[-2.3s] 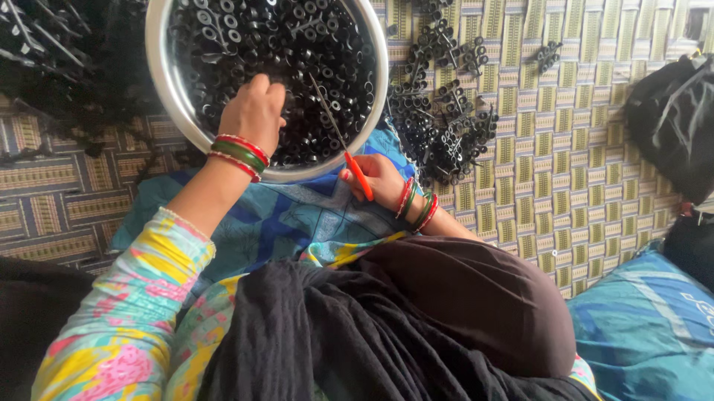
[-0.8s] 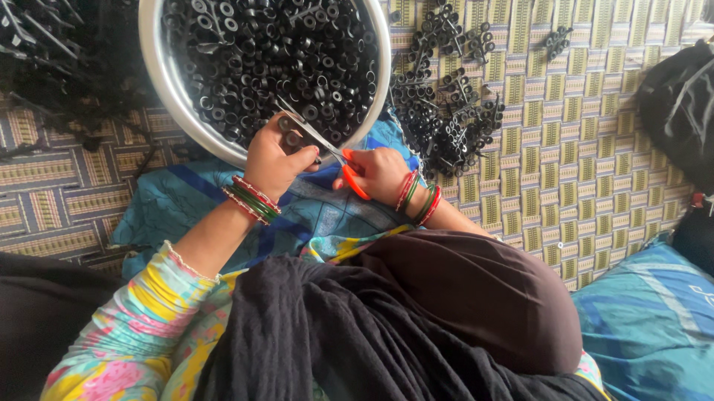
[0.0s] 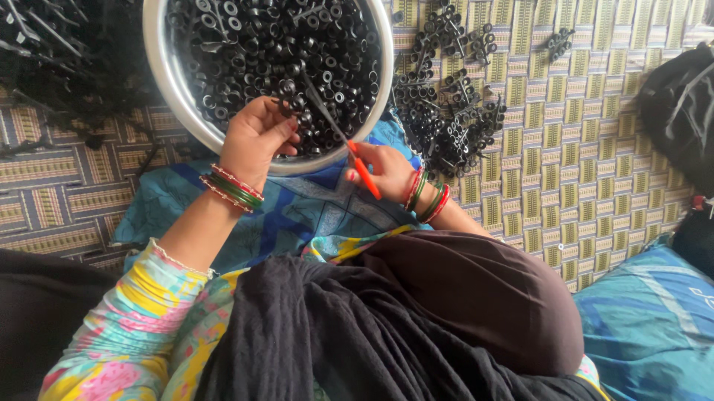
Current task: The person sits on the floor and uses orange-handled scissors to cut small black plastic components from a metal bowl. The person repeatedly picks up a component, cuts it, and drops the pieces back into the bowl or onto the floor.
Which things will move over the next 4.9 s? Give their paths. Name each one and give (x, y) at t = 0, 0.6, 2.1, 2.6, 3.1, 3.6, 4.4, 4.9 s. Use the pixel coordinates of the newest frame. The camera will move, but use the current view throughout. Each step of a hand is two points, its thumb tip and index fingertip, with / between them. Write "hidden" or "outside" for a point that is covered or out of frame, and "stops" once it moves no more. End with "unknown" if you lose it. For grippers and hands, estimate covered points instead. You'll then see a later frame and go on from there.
orange-handled scissors: (344, 140) (336, 152) (347, 132) (346, 120) (328, 144) (332, 149) (345, 146) (337, 157)
black plastic sprig of rings: (290, 105) (304, 130) hidden hidden hidden hidden hidden hidden
black plastic sprig of rings: (219, 17) (219, 17) hidden (272, 73) (289, 124) (293, 136) (284, 123) (302, 139)
left hand: (293, 120)/(289, 116) (312, 139)/(300, 133) (241, 28)/outside (285, 79)/(280, 73) (302, 130)/(293, 114) (309, 149)/(307, 130) (289, 133)/(288, 115) (315, 142)/(305, 134)
right hand: (346, 175)/(349, 159) (341, 187)/(352, 177) (343, 184)/(352, 176) (341, 158)/(360, 146) (330, 175)/(342, 150) (336, 181)/(350, 169) (341, 180)/(362, 180) (340, 192)/(360, 177)

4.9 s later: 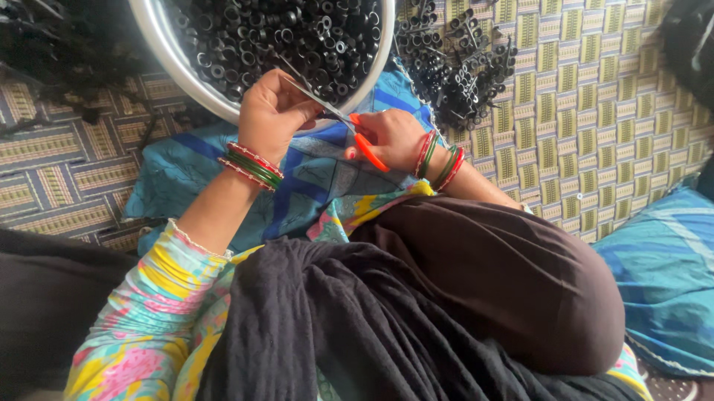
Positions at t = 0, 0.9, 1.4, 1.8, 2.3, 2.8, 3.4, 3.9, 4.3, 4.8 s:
orange-handled scissors: (341, 118) (338, 109) (340, 99) (341, 95) (342, 92) (338, 100) (331, 106) (335, 104) (337, 105) (344, 98)
black plastic sprig of rings: hidden hidden hidden hidden (260, 24) (268, 34) (287, 78) (300, 92) (295, 99) (281, 76)
left hand: (317, 103)/(306, 94) (320, 116)/(309, 104) outside unknown
right hand: (347, 154)/(367, 138) (346, 138)/(359, 148) (342, 128)/(362, 145) (345, 125)/(363, 145) (342, 128)/(355, 125) (339, 138)/(358, 118) (337, 142)/(355, 133) (340, 141)/(353, 125) (343, 131)/(354, 140) (344, 131)/(359, 138)

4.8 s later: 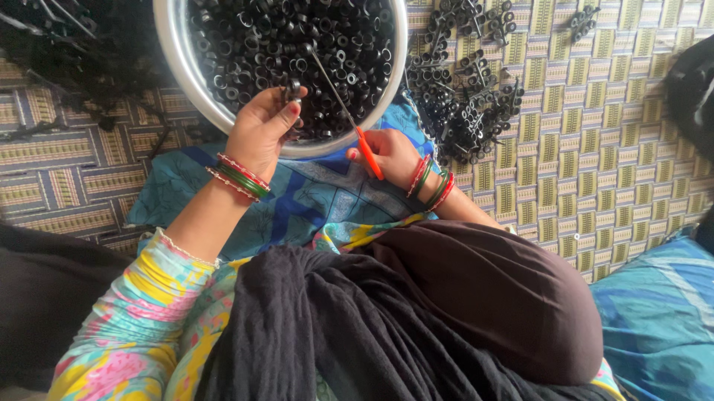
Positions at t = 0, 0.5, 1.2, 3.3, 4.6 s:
orange-handled scissors: (353, 123) (344, 134) (338, 135) (378, 99) (342, 136)
black plastic sprig of rings: (293, 98) (289, 86) (306, 117) hidden hidden
left hand: (297, 104)/(303, 91) (286, 96)/(280, 96) (315, 116)/(301, 112) unknown
right hand: (349, 154)/(363, 161) (346, 171)/(366, 159) (344, 174)/(365, 160) (351, 151)/(354, 137) (346, 167)/(357, 153)

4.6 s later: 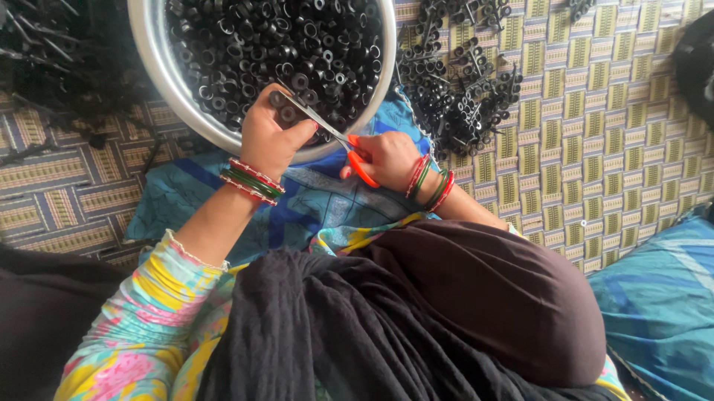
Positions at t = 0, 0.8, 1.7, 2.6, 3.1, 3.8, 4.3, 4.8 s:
orange-handled scissors: (337, 136) (338, 132) (342, 128) (336, 137) (338, 135) (352, 121) (408, 97) (410, 98)
black plastic sprig of rings: (290, 109) (309, 127) (291, 99) (303, 114) (312, 122) (202, 74) hidden hidden
left hand: (314, 122)/(301, 110) (322, 145)/(314, 120) (299, 108)/(289, 103) (314, 124)/(302, 113) (320, 133)/(312, 117) (208, 86)/(220, 85) (352, 102)/(364, 80) (259, 10)/outside
right hand: (342, 167)/(353, 152) (341, 169)/(360, 158) (347, 168)/(364, 158) (344, 176)/(361, 163) (343, 172)/(359, 164) (351, 150)/(358, 163) (399, 115)/(388, 142) (394, 119)/(385, 143)

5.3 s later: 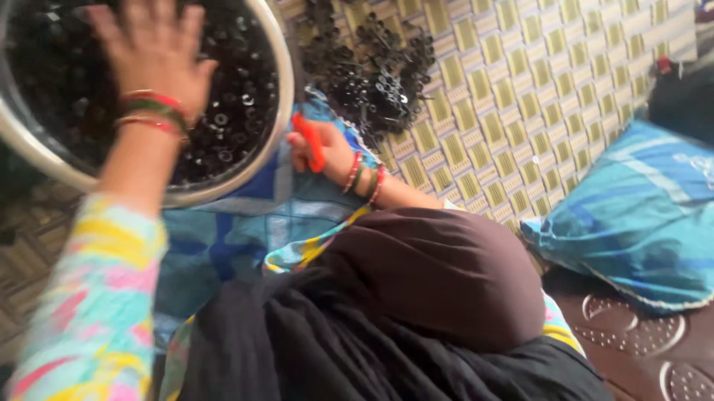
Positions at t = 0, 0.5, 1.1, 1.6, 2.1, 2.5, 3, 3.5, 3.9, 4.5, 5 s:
orange-handled scissors: (301, 106) (264, 126) (202, 157) (205, 163) stops
bunch of black plastic sprigs: (374, 87) (374, 87) (374, 87) (362, 61) (358, 53) (364, 56) (327, 32) (131, 66) (137, 72) stops
loose pile of black plastic sprigs: outside outside outside outside outside outside outside outside outside (350, 48) (352, 39)
left hand: (221, 62)/(195, 3) (248, 122)/(266, 142) (207, 167)/(184, 163) (332, 95)/(343, 26) (307, 63)/outside (353, 77)/(343, 4) (312, 51)/outside (121, 42)/outside (113, 85)/(23, 31) (238, 204)/(223, 166) (279, 247)/(278, 199)
right hand: (290, 135)/(294, 148) (287, 176)/(277, 156) (376, 137)/(403, 86) (331, 109)/(386, 19) (361, 111)/(379, 18) (355, 94)/(366, 29) (320, 74)/(316, 10) unknown

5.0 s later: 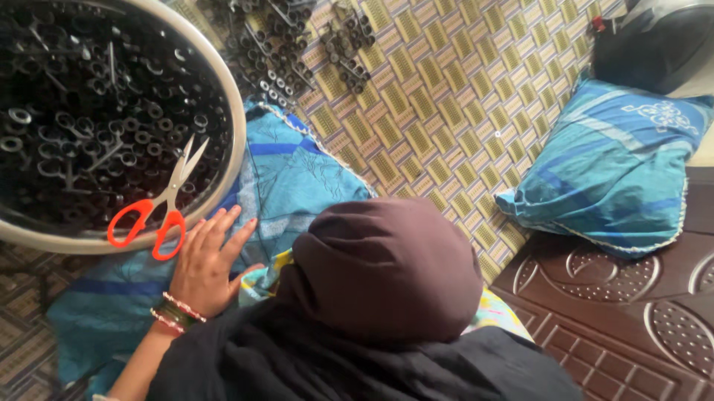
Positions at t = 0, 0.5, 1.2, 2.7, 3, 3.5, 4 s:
orange-handled scissors: (166, 198) (166, 198) (166, 198) (159, 171) (182, 159) (234, 100) (217, 148)
loose pile of black plastic sprigs: (296, 47) (296, 47) (311, 34) (269, 4) stops
left hand: (263, 266)/(253, 219) (265, 261)/(254, 217) (243, 252)/(254, 238) (175, 128)/(147, 114) (179, 120)/(160, 103) (124, 107)/(110, 86) (200, 137)/(179, 146)
right hand: (346, 165)/(336, 129) (299, 136)/(275, 109) (313, 107)/(347, 68) (242, 167)/(231, 162) (240, 177)/(226, 162) (251, 95)/(265, 130) (233, 163)/(217, 143)

